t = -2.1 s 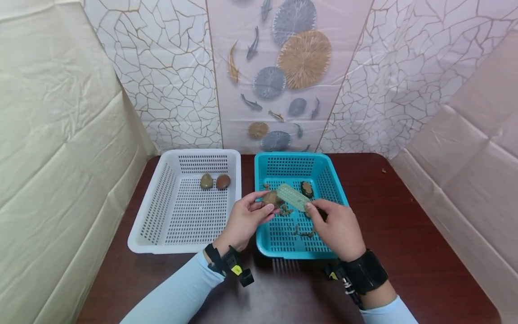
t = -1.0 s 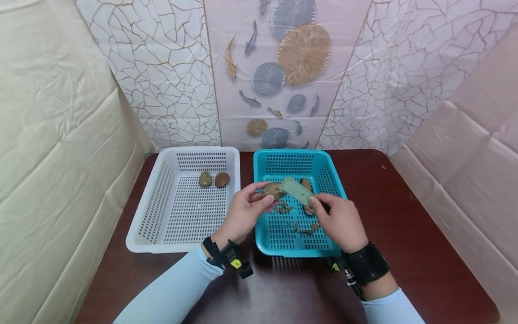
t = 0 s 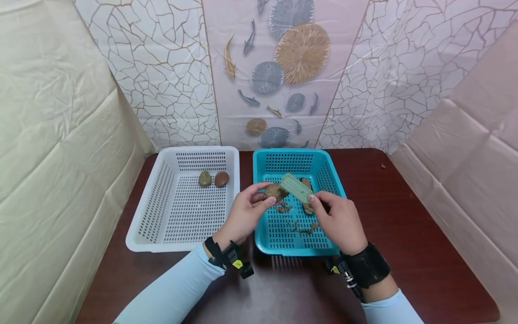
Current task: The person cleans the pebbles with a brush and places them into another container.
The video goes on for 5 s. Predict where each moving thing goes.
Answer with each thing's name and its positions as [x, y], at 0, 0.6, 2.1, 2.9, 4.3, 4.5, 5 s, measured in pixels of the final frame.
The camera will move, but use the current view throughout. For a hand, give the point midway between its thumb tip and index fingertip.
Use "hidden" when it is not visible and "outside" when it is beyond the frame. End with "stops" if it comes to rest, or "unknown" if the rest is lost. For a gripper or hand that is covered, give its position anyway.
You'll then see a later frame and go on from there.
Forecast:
light green scrubbing brush: [298, 189] [302, 189] [299, 187] [301, 186] [293, 184] stops
oblong olive-brown pebble: [276, 192] [276, 192] [273, 189] [274, 190] [267, 190] stops
left hand: [278, 191] [279, 191] [276, 187] [276, 189] [268, 187] stops
right hand: [313, 201] [315, 198] [313, 197] [314, 198] [307, 191] [303, 194] [308, 190]

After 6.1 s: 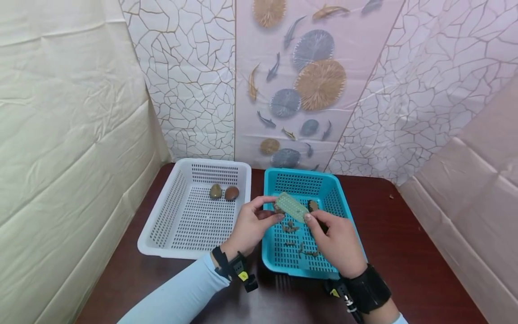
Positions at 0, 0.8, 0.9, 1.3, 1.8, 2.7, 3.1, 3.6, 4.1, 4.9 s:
light green scrubbing brush: [294, 208] [298, 210] [301, 207] [299, 209] [302, 207] [309, 203] [301, 205] [308, 202] [305, 205] [310, 202]
right hand: [309, 217] [312, 217] [315, 215] [314, 215] [314, 215] [321, 213] [315, 219] [318, 215] [315, 214] [321, 213]

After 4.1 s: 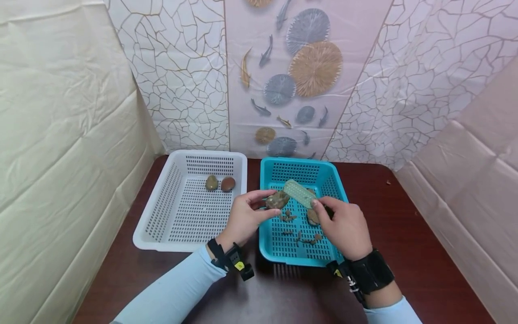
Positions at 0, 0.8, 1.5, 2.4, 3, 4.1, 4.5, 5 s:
left hand: [283, 200] [282, 199] [274, 189] [282, 191] [285, 198] [283, 199] [284, 201] [287, 202]

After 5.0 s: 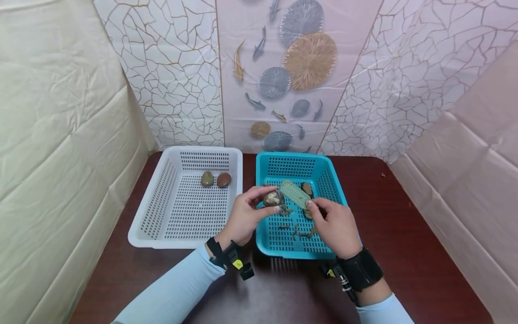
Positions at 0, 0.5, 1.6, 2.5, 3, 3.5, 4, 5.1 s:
light green scrubbing brush: [297, 195] [300, 194] [291, 195] [294, 192] [297, 192] [298, 192] [302, 191] [307, 186]
oblong olive-brown pebble: [273, 198] [275, 196] [270, 195] [257, 186] [225, 176] [221, 192] [223, 197] hidden
left hand: [283, 197] [282, 194] [271, 186] [261, 182] [232, 175] [225, 190] [229, 193] [275, 173]
right hand: [310, 206] [312, 205] [307, 205] [309, 205] [311, 205] [312, 204] [315, 203] [321, 200]

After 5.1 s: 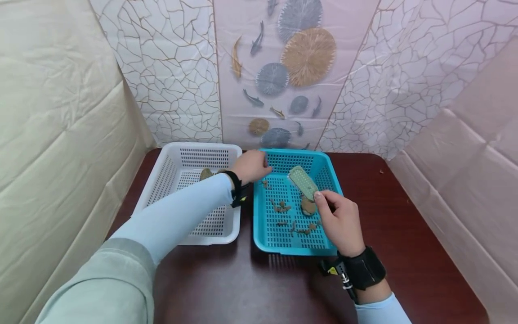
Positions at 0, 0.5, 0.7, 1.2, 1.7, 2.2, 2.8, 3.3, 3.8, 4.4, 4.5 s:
light green scrubbing brush: [305, 184] [314, 184] [315, 185] [315, 185] [320, 186] [317, 189] [307, 192] [301, 193] [305, 193] [297, 194] [298, 193]
round mud-coated pebble: [308, 205] [308, 205] [308, 205] [312, 209] [312, 193] [297, 194] [290, 206] [277, 197] [274, 193] [275, 199] [275, 200]
left hand: [273, 170] [314, 193] [314, 204] [314, 209] [315, 197] [300, 195] [296, 205] [287, 196] [285, 193] [285, 199] [285, 200]
right hand: [319, 197] [327, 197] [329, 198] [329, 200] [332, 199] [330, 201] [321, 203] [316, 204] [318, 203] [312, 204] [311, 204]

